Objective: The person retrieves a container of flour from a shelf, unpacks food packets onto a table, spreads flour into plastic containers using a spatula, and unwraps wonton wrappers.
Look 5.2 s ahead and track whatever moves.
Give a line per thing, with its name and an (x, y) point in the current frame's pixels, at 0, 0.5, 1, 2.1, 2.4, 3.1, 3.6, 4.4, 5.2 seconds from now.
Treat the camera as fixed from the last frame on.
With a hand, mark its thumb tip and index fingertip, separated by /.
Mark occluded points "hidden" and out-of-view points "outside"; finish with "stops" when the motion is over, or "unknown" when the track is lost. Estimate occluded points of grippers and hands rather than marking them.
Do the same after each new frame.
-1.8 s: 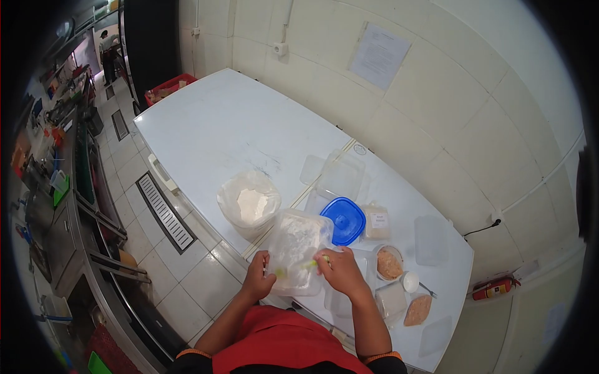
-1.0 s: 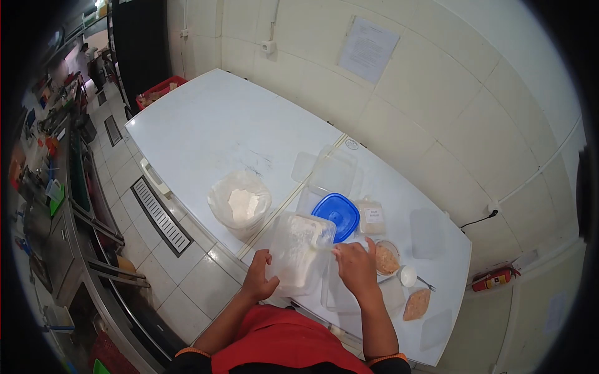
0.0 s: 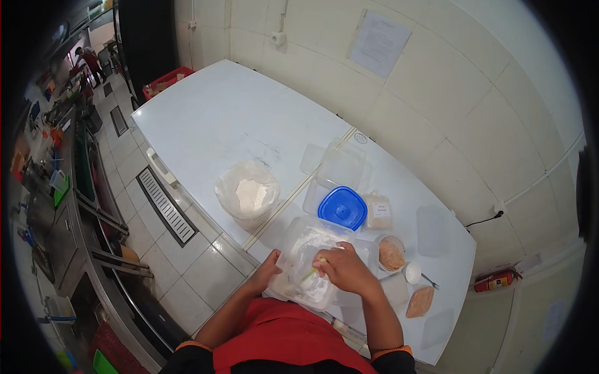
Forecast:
clear rectangular container with flour: (312, 262) (308, 262) (297, 256) (295, 248) (296, 245) (377, 254) (377, 264) (384, 269) (320, 234)
small lime-green spatula: (310, 273) (312, 243) (317, 228) (318, 264) (329, 261) (396, 279) (396, 280) hidden (377, 270)
left hand: (282, 270)/(286, 258) (282, 266)/(283, 260) (282, 276)/(275, 261) (270, 267)/(268, 258) (274, 270)/(274, 258) (350, 281)/(349, 271) (347, 283)/(349, 273) (348, 273)/(358, 277) (301, 266)/(293, 244)
right hand: (321, 261)/(320, 265) (330, 241)/(326, 242) (331, 233)/(328, 233) (333, 264)/(331, 265) (351, 265)/(347, 263) (400, 288)/(400, 282) (398, 287)/(401, 281) (386, 288)/(388, 281) (382, 279)/(380, 280)

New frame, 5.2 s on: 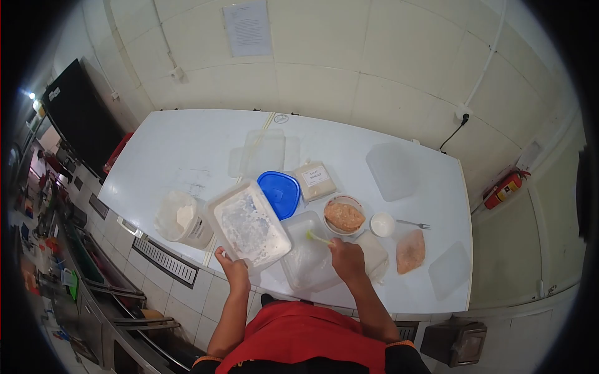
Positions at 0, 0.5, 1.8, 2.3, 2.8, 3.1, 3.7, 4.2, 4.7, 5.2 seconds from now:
clear rectangular container with flour: (248, 227) (242, 242) (289, 227) (310, 233) (304, 228) (296, 227) (237, 241) (241, 243) stops
small lime-green spatula: (320, 239) (305, 250) (325, 254) (323, 255) (321, 255) (326, 255) (309, 269) (306, 269) (299, 245) (318, 236)
left hand: (242, 263)/(226, 246) (237, 275)/(223, 262) (265, 265)/(253, 258) (280, 259)/(270, 254) (277, 257)/(266, 254) (268, 259)/(258, 255) (237, 271)/(224, 262) (237, 265)/(220, 260) (295, 280)/(286, 257) (297, 294)/(290, 280)
right hand: (329, 247)/(331, 249) (316, 241)/(317, 244) (315, 253)/(316, 249) (317, 262)/(316, 252) (314, 255)/(317, 251) (318, 251)/(320, 251) (317, 259)/(320, 260) (316, 255)/(314, 259) (310, 240)/(310, 240) (325, 234)/(331, 237)

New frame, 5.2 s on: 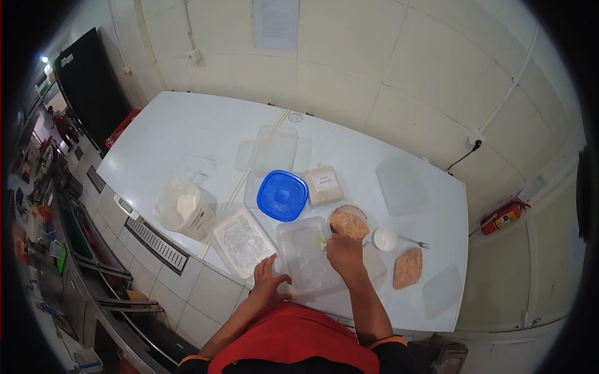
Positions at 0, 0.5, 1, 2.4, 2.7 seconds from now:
small lime-green spatula: (322, 243) (314, 265) (316, 259) (248, 216) (248, 216)
large clear plastic container: (308, 255) (308, 254) (306, 259) (289, 248) (289, 248)
labelled plastic wonton wrapper bag: (374, 265) (374, 265) (374, 265) (376, 273) (389, 294)
left hand: (293, 298)/(288, 284) (288, 297)/(285, 288) (278, 300)/(277, 288) (266, 288)/(258, 275) (277, 284)/(270, 268)
right hand: (330, 242)/(335, 246) (329, 263)/(333, 266) (326, 258)/(326, 260) (382, 289)/(387, 288) (374, 293)/(381, 287)

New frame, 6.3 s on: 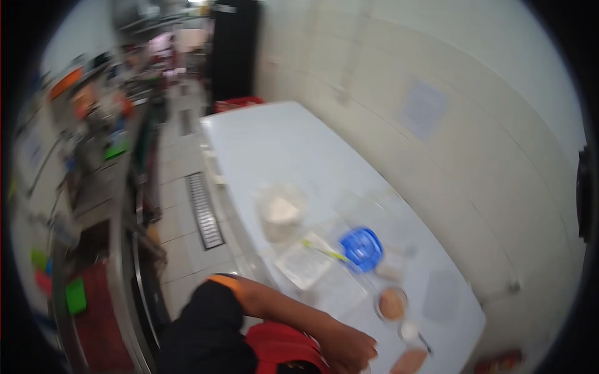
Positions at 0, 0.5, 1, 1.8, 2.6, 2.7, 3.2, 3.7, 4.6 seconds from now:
labelled plastic wonton wrapper bag: hidden (357, 367) (359, 365) (352, 355) (357, 360) (362, 360) (356, 349) (393, 350) (393, 350)
greyish-white wrapping paper: hidden hidden hidden hidden hidden hidden (370, 318) (372, 328) (364, 341)

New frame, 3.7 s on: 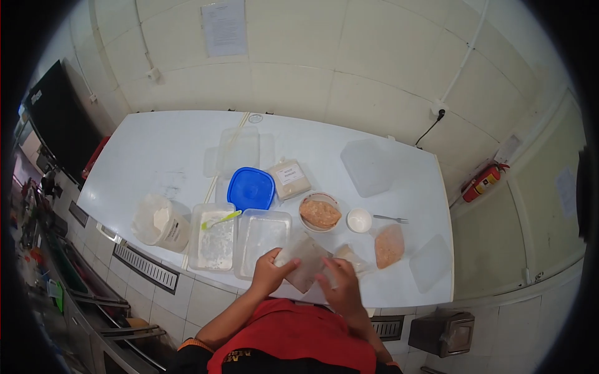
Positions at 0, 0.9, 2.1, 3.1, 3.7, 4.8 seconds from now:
greyish-white wrapping paper: (303, 261) (308, 273) (356, 249) (359, 241) (343, 242) (343, 242)
stack of yellow wonton wrappers: hidden hidden (345, 274) (345, 271) (343, 272) (329, 270)
left hand: (298, 261)/(293, 255) (312, 285)/(304, 260) (327, 262)/(327, 249) (337, 277)/(339, 255) (332, 271)/(337, 259) (316, 255)/(326, 261)
right hand: (322, 276)/(328, 262) (320, 273)/(321, 267) (374, 265)/(374, 251) (350, 270)/(358, 256) (353, 275)/(351, 263) (350, 256)/(337, 256)

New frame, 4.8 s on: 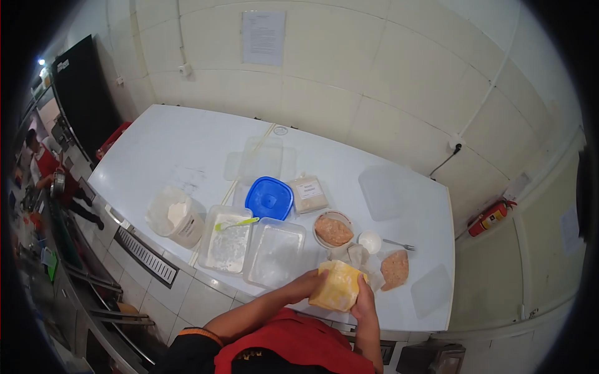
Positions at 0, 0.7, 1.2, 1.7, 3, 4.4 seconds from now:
stack of yellow wonton wrappers: (337, 285) (343, 282) (349, 277) (322, 268) (339, 280) (255, 276)
small metal fork: (400, 244) (400, 244) (400, 244) (400, 244) (400, 244) (407, 223)
left hand: (327, 270)/(335, 277) (313, 259)/(332, 273) (317, 257)/(331, 270) (306, 258)/(324, 260) (322, 260)/(340, 273) (224, 260)/(258, 255)
right hand: (358, 274)/(345, 273) (358, 258)/(344, 262) (351, 263)/(362, 259) (346, 270)/(346, 261) (340, 263)/(353, 268) (400, 240)/(401, 237)

